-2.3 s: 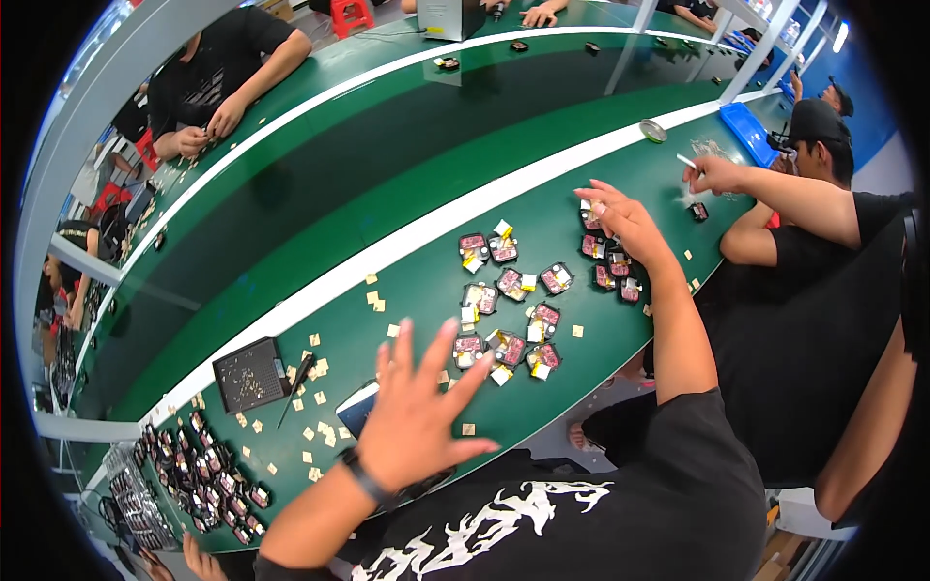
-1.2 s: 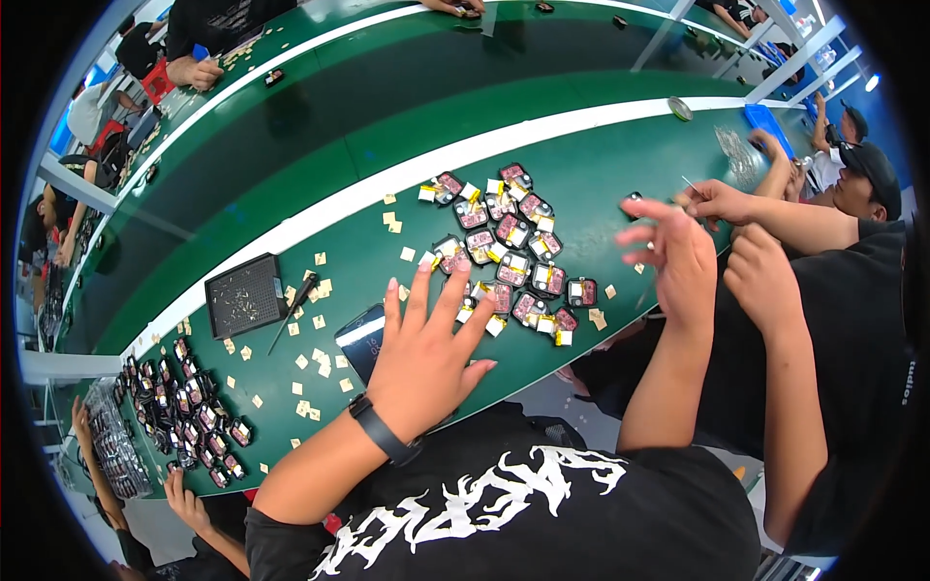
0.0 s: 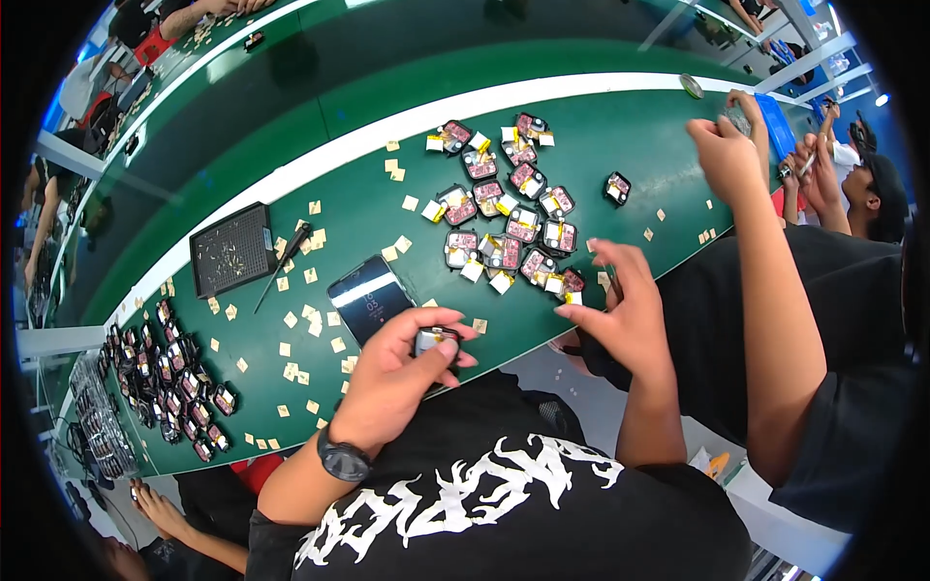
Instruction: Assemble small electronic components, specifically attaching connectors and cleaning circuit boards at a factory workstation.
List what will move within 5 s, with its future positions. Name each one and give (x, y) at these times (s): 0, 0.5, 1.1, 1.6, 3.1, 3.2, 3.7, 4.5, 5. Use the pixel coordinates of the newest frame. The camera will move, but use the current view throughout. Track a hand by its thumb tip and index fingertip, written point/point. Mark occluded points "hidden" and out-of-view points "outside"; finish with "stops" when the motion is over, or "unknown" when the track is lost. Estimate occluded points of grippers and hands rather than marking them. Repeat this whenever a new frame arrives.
black watch module with pink circuit board: (437, 343) (301, 371) (358, 380) (314, 394) (252, 394) (257, 392) (312, 357) (285, 389) (195, 460)
black watch module with pink circuit board: hidden hidden hidden hidden (536, 200) (536, 200) (545, 196) (297, 357) (187, 442)
black watch module with pink circuit board: hidden hidden hidden hidden hidden hidden (551, 239) (551, 239) (577, 235)
left hand: (451, 343)/(461, 319) (314, 370)/(302, 341) (339, 390)/(365, 355) (301, 380)/(308, 360) (239, 385)/(244, 370) (242, 384)/(246, 369) (278, 345)/(321, 319) (260, 372)/(265, 341) (185, 452)/(167, 426)
right hand: (561, 316)/(589, 250) (567, 296)/(588, 238) (499, 339)/(507, 295) (550, 213)/(577, 174) (529, 225)/(529, 177) (529, 224)/(527, 179) (537, 214)/(542, 183) (545, 245)/(555, 206) (569, 225)/(581, 210)

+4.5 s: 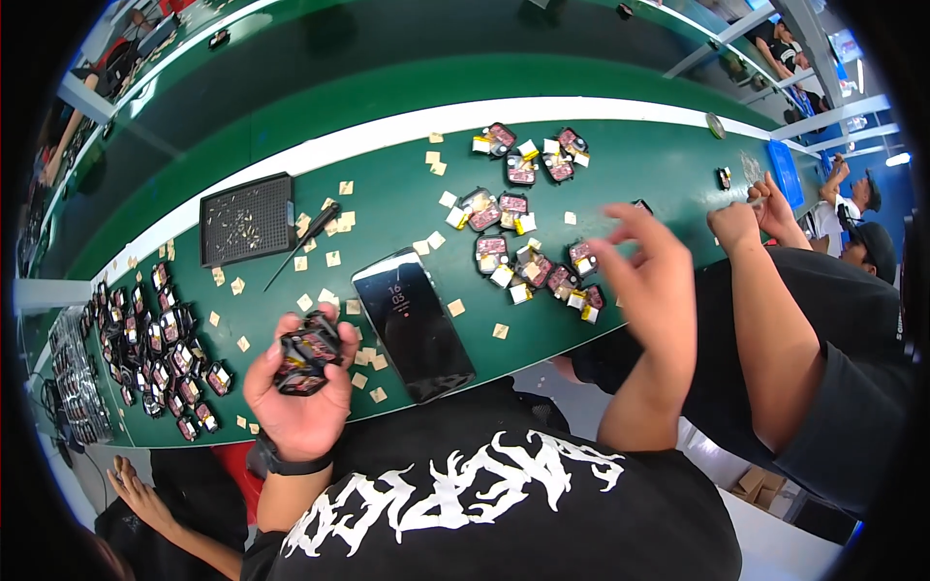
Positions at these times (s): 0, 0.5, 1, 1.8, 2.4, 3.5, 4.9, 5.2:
black watch module with pink circuit board: (301, 372) (182, 432) (145, 422) (140, 398) (136, 399) hidden hidden hidden
black watch module with pink circuit board: (315, 338) (174, 412) (142, 418) (139, 397) hidden hidden hidden hidden
black watch module with pink circuit board: (584, 257) (601, 254) (252, 343) (222, 319) stops
black watch module with yellow-taped battery: (589, 301) (589, 301) (589, 301) (589, 301) (589, 301) (619, 281) (287, 379) (285, 375)
left hand: (273, 349)/(283, 318) (171, 423)/(154, 392) (141, 425)/(131, 416) (140, 385)/(125, 388) (135, 387)/(130, 385) (134, 416)/(130, 418) (265, 389)/(266, 357) (267, 389)/(262, 361)
right hand: (581, 261)/(594, 225) (595, 244)/(608, 231) (256, 334)/(254, 314) (389, 298)/(380, 248) (628, 312)/(644, 273) (611, 297)/(616, 254) (338, 381)/(362, 396) (327, 386)/(342, 399)

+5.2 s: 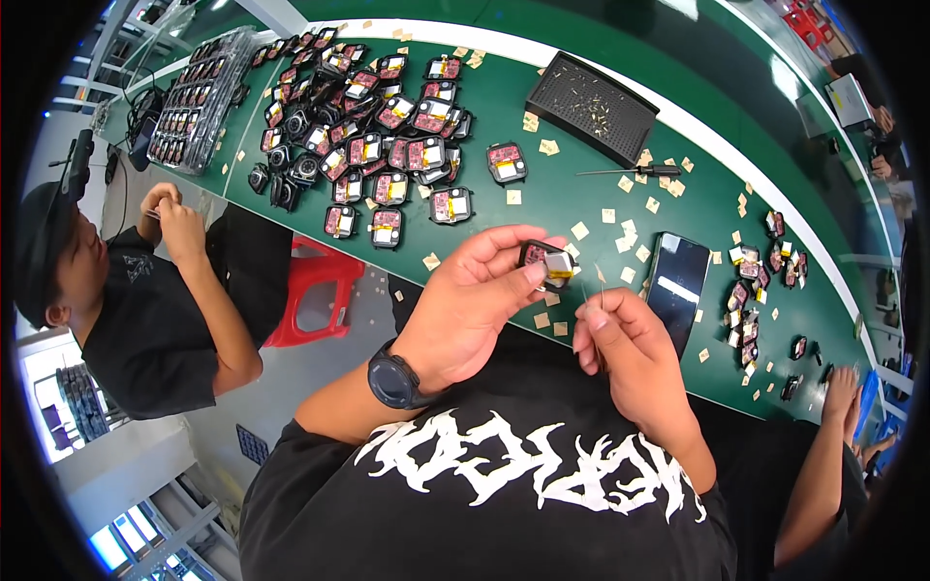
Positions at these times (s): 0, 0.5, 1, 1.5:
black watch module with yellow-taped battery: (545, 263) (564, 281) (556, 281) (558, 291)
thin metal tweezers: (589, 308) (592, 363) (593, 353) (623, 315)
left hand: (533, 263)/(538, 233) (553, 301)/(543, 268) (547, 291)/(540, 263) (554, 304)/(561, 280)
right hand: (597, 304)/(589, 324) (576, 317)/(588, 319) (578, 314)/(593, 312) (575, 303)/(588, 276)

